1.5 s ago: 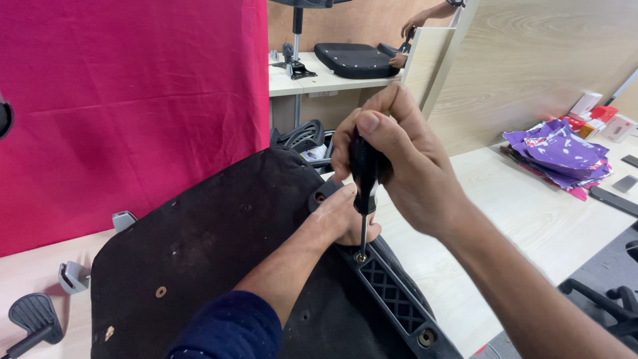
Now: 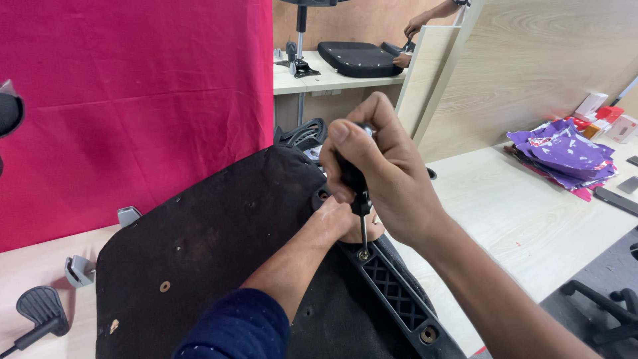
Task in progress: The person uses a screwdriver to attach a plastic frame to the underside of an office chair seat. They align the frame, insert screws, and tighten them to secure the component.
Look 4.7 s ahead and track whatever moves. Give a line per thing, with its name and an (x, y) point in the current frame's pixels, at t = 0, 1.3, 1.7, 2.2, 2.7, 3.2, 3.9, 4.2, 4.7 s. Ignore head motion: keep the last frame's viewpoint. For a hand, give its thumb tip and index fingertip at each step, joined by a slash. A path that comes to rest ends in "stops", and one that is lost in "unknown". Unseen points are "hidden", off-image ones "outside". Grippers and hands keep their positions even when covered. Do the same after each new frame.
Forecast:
black-handled screwdriver: (360, 193) (380, 193) (388, 192) (370, 213) (367, 196) (393, 182) (372, 191) stops
left hand: (384, 210)/(386, 201) (381, 223)/(386, 214) (383, 226)/(379, 212) (393, 177)/(394, 183) (373, 229)/(370, 212) (380, 233)/(370, 226) (384, 237)/(366, 229) (404, 231)/(407, 187) (386, 237)/(365, 226)
right hand: (344, 125)/(348, 137) (386, 132)/(369, 153) (410, 129)/(382, 149) (374, 165)/(351, 204) (368, 133)/(362, 158) (414, 95)/(389, 145) (377, 111)/(353, 141) (385, 131)/(349, 160) (375, 122)/(366, 147)

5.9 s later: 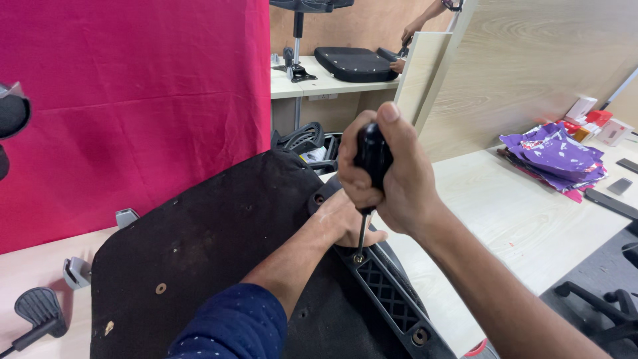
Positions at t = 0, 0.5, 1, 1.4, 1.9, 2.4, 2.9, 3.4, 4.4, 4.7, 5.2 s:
black-handled screwdriver: (371, 182) (379, 185) (379, 186) (368, 200) (371, 186) (373, 184) (342, 192) (362, 186) (343, 199) (348, 194) (353, 187)
left hand: (390, 228)/(377, 207) (382, 237)/(355, 228) (384, 236)/(365, 221) (398, 206)/(400, 172) (384, 236)/(380, 215) (385, 234)/(359, 230) (388, 198)/(387, 188) (381, 238)/(376, 216) (343, 154)/(357, 162) (326, 210)/(302, 196) (382, 235)/(377, 216)
right hand: (390, 100)/(350, 151) (410, 116)/(370, 143) (410, 118)/(369, 143) (393, 136)/(349, 182) (397, 116)/(361, 143) (404, 115)/(367, 141) (351, 143)/(330, 167) (381, 119)/(352, 144) (340, 145)/(320, 191) (339, 135)/(324, 159) (363, 114)/(344, 131)

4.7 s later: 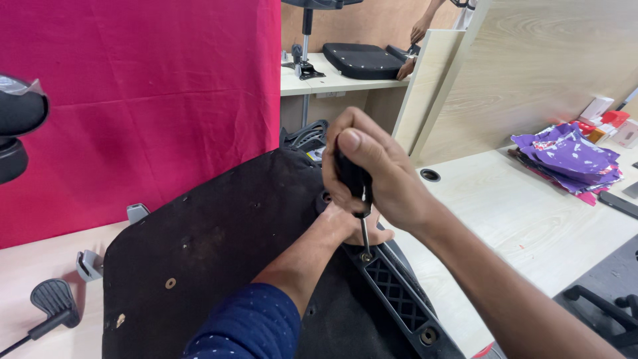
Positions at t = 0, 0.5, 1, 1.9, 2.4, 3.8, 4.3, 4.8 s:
black-handled screwdriver: (360, 191) (365, 184) (382, 181) (357, 191) (373, 184) (379, 186) (374, 188) (383, 185)
left hand: (333, 206)/(309, 192) (390, 232)/(385, 214) (389, 236)/(394, 198) (393, 196)/(383, 168) (386, 235)/(378, 211) (385, 235)/(366, 225) (384, 235)/(368, 225) (385, 235)/(378, 207)
right hand: (353, 131)/(336, 156) (377, 109)/(356, 127) (403, 96)/(367, 142) (357, 131)/(333, 157) (385, 111)/(361, 155) (388, 115)/(362, 144) (380, 120)/(355, 150) (394, 112)/(364, 145)

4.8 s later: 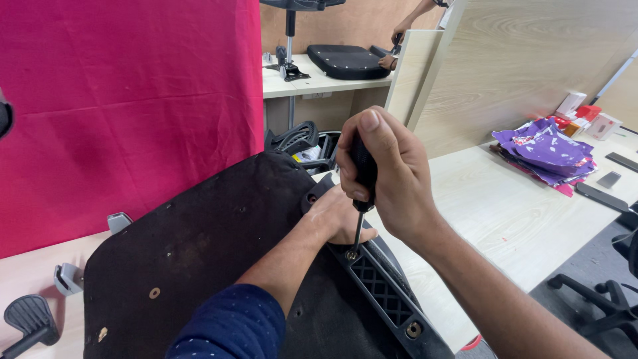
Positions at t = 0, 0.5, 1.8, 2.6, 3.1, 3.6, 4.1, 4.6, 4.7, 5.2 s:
black-handled screwdriver: (365, 185) (361, 188) (348, 194) (365, 186) (360, 189) (362, 188) (377, 182) (367, 188) (379, 178) (383, 179)
left hand: (375, 235)/(367, 209) (374, 236)/(355, 226) (383, 219)/(367, 206) (376, 232)/(366, 211) (375, 234)/(366, 219) (375, 228)/(368, 224) (377, 237)/(354, 226) (377, 236)/(374, 210) (378, 236)/(365, 217) (374, 236)/(346, 235)
right hand: (372, 113)/(346, 147) (369, 114)/(344, 145) (335, 129)/(329, 153) (376, 112)/(355, 140) (368, 120)/(351, 145) (371, 122)/(356, 146) (383, 99)/(370, 148) (392, 107)/(352, 150) (406, 88)/(369, 137) (426, 94)/(384, 128)

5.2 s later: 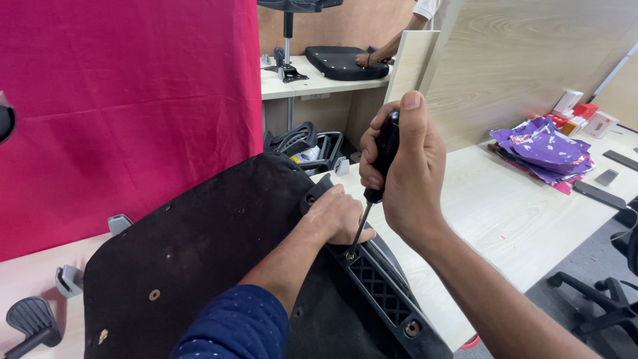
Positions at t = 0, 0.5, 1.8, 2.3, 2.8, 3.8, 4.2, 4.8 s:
black-handled screwdriver: (379, 179) (380, 178) (367, 184) (339, 179) (358, 186) (389, 175) (373, 172) (358, 215)
small brass screw: (350, 255) (350, 254) (346, 256) (352, 257) (353, 258) (349, 290) stops
left hand: (372, 236)/(343, 234) (373, 235)/(345, 234) (369, 236)/(342, 233) (370, 169)/(375, 181) (369, 235)/(363, 215) (355, 233)/(347, 244) (357, 263)/(301, 263) (379, 336)/(298, 315)
right hand: (421, 95)/(380, 129) (421, 95)/(384, 126) (392, 111)/(368, 138) (315, 149)/(308, 166) (363, 113)/(339, 162) (440, 83)/(386, 128) (370, 113)/(369, 109) (348, 135)/(360, 160)

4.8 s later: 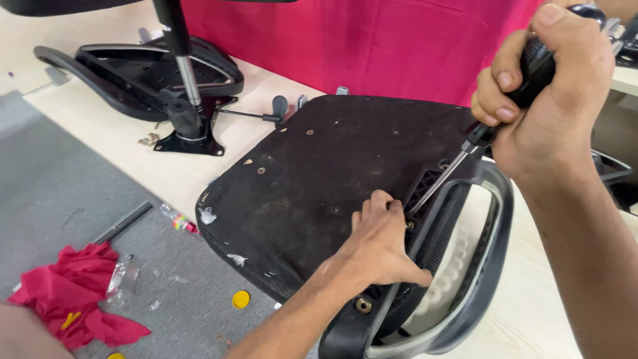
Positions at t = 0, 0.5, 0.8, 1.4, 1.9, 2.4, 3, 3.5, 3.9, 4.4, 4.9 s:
black-handled screwdriver: (489, 125) (450, 119) (423, 123) (406, 132) (399, 131) (404, 131) (390, 140) (417, 146) (397, 152) (421, 142) (403, 128)
small brass screw: (410, 225) (410, 225) (410, 225) (410, 225) (396, 246) (399, 248) (401, 251) (408, 257) (409, 258) (407, 254) (395, 249)
left hand: (422, 285)/(388, 213) (409, 241)/(389, 225) (448, 258)/(460, 288) (373, 264)/(396, 268) (375, 257)/(391, 266) (375, 257)/(382, 266) (373, 254)/(390, 264) (369, 253)/(383, 263) (365, 254)/(383, 264) stops
right hand: (544, 23)/(540, 68) (489, 4)/(486, 43) (469, 7)/(438, 61) (424, 26)/(414, 72) (411, 28)/(402, 66) (418, 17)/(413, 74) (407, 2)/(378, 73) (453, 1)/(397, 68) (425, 4)/(363, 71) outside/(397, 64) outside/(393, 44)

